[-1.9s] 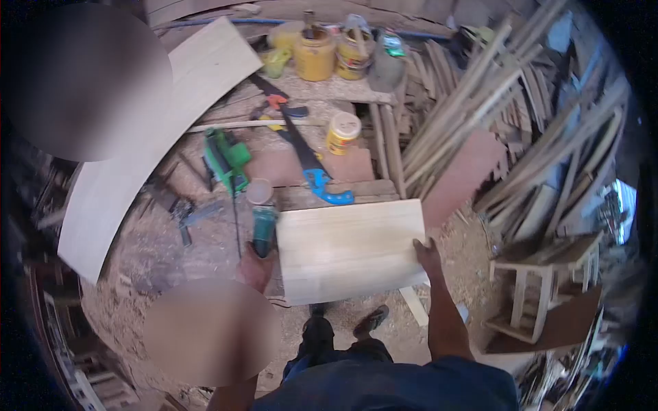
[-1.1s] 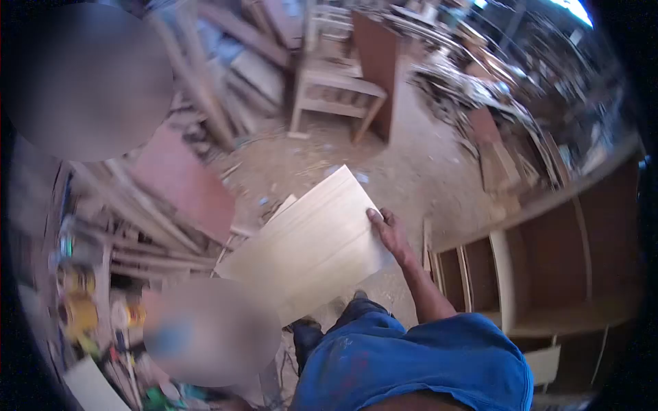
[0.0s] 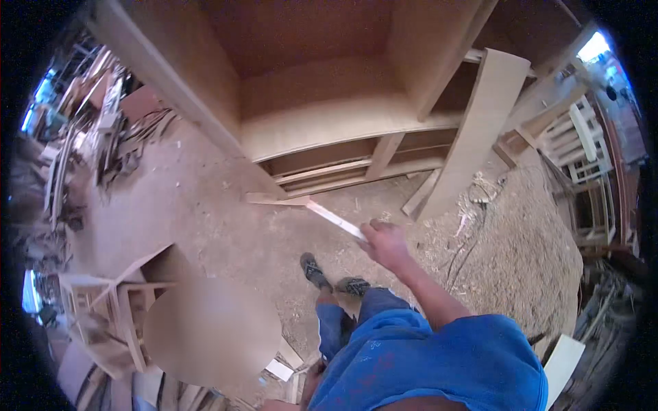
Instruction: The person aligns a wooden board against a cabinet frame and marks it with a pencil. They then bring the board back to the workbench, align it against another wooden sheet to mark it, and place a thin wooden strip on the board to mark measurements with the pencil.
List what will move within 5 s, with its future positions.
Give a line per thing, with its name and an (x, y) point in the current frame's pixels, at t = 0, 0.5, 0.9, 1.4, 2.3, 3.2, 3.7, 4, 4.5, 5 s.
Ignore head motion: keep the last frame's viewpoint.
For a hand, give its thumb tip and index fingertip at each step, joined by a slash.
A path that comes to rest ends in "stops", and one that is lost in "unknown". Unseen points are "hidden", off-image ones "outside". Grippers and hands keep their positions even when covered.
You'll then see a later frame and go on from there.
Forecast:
rectangular light wooden board: (335, 220) (333, 216) (334, 211) (327, 182) (335, 180) (343, 177) (342, 178) (343, 178) (335, 179) (323, 184)
left hand: (334, 368)/(333, 367) (272, 280)/(282, 280) (266, 203)/(272, 205) (280, 185)/(282, 187) (284, 182)/(282, 181) (288, 185)/(281, 182) (285, 184)/(277, 182) (290, 185)/(281, 183) (285, 187)/(274, 185) (285, 183)/(280, 192)
right hand: (358, 242)/(367, 233) (380, 223)/(392, 220) (385, 211)/(385, 205) (364, 178)/(368, 176) (368, 173)/(371, 174) (371, 171)/(375, 172) (371, 170)/(375, 171) (371, 169)/(376, 170) stops

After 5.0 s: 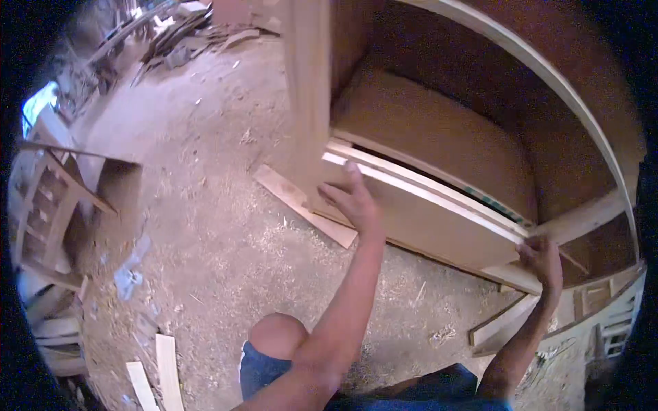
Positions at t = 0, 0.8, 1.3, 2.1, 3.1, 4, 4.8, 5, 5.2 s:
rectangular light wooden board: (427, 223) (400, 210) (415, 212) (472, 243) (474, 259) (445, 315) (443, 312) stops
left hand: (351, 163)/(321, 184) (340, 183)/(314, 197) (331, 183)/(310, 192) (467, 230)/(471, 213) (464, 253)/(470, 228) (493, 315)/(486, 297) (508, 262)/(510, 247) (513, 262)/(508, 251) (517, 263)/(513, 249)
right hand: (523, 244)/(529, 247) (513, 239)/(515, 247) (516, 241)/(516, 246) (573, 288)/(565, 276) (547, 320)/(551, 316) (463, 275)/(454, 269) (462, 271)/(453, 266) stops

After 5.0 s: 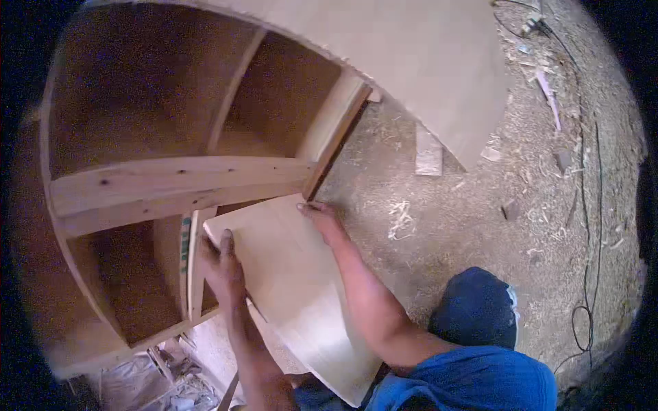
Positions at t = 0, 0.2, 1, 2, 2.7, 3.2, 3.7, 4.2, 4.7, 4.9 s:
rectangular light wooden board: (291, 288) (292, 287) (296, 285) (300, 288) (319, 291) stops
yellow pencil: hidden hidden hidden hidden (258, 189) (248, 193) (246, 198) stops
left hand: (225, 232)/(220, 230) (225, 227)/(219, 220) (226, 222)/(224, 216) (228, 219)/(219, 210) (232, 218)/(227, 213) stops
right hand: (299, 207)/(300, 205) (297, 205)/(300, 205) (304, 206)/(302, 197) (302, 198)/(302, 193) (264, 179)/(257, 187) (252, 185)/(245, 194) (246, 196)/(239, 201) stops

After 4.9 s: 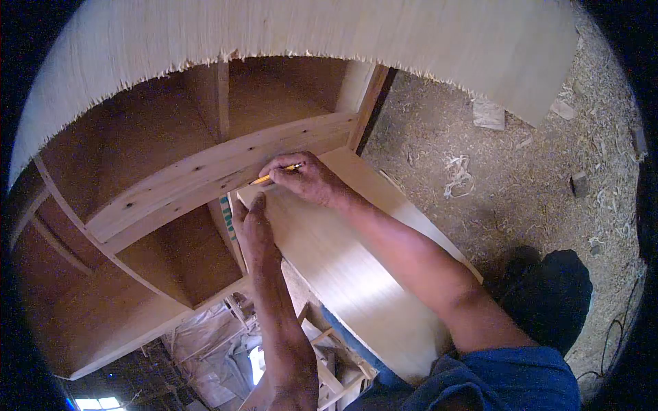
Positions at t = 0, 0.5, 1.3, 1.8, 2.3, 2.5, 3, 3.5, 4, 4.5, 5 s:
rectangular light wooden board: (355, 263) (355, 263) (347, 258) (309, 274) (310, 291) (309, 293) (316, 310) (299, 314) (313, 302) (317, 299) (320, 296)
yellow pencil: (273, 175) (273, 175) (264, 183) (258, 189) (266, 226) (268, 238) (273, 289) (278, 317) (282, 319) hidden hidden
left hand: (262, 195)/(257, 185) (261, 195)/(257, 185) (260, 198)/(255, 190) (275, 226)/(257, 217) (282, 257)/(267, 245) (295, 273)/(277, 264) (308, 298)/(304, 290) (268, 311)/(258, 302) (308, 269)/(320, 254) (321, 258)/(330, 246) (326, 253)/(334, 243)
right hand: (270, 176)/(264, 179) (270, 176)/(264, 178) (254, 148)/(249, 153) (242, 201)/(246, 179) (253, 234)/(259, 216) (253, 242)/(265, 226) (292, 305)/(282, 289) (293, 324)/(293, 321) (291, 321)/(293, 317) (278, 314)/(278, 306) (263, 291)/(263, 282)

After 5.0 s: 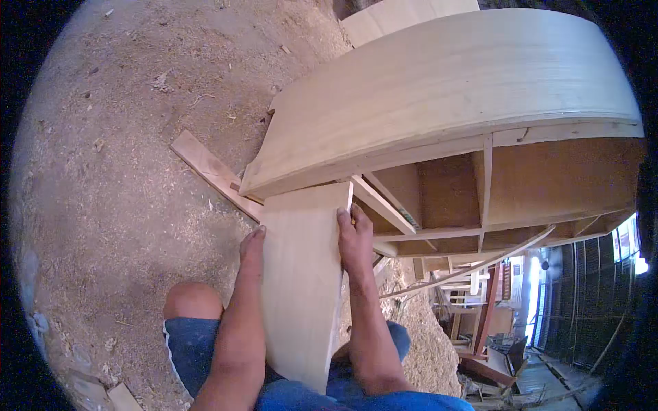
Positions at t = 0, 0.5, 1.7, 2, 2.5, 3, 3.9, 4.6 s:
right hand: (342, 209)/(341, 205) (338, 210)/(339, 208) (341, 211)/(341, 210) (342, 213)/(343, 208) (338, 214)/(349, 202) (341, 207)/(339, 191) (337, 205)/(333, 192) (336, 204)/(331, 194)

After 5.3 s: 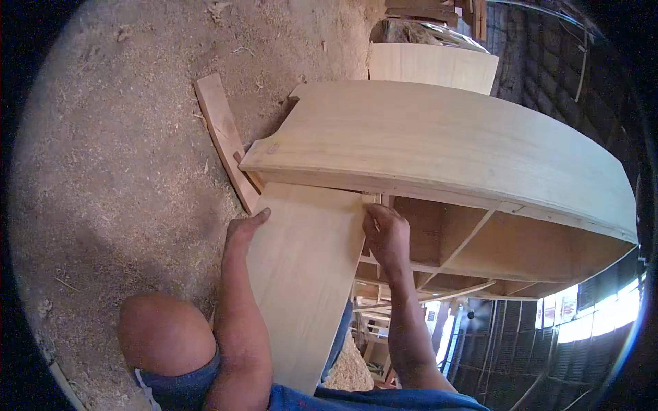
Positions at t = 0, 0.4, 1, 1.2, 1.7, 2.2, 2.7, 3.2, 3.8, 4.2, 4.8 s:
rectangular light wooden board: (301, 279) (292, 278) (352, 295) (415, 327) (483, 394) outside hidden hidden hidden hidden outside
yellow pencil: (370, 215) (361, 273) (426, 324) (463, 345) outside outside hidden hidden hidden hidden hidden
left hand: (270, 213)/(259, 225) (271, 214)/(263, 224) (344, 249)/(338, 249) (401, 275)/(388, 273) (488, 367)/(477, 367) outside outside outside outside outside outside
right hand: (369, 217)/(369, 208) (353, 273)/(357, 264) (434, 330)/(426, 319) (472, 350)/(463, 341) outside outside unknown

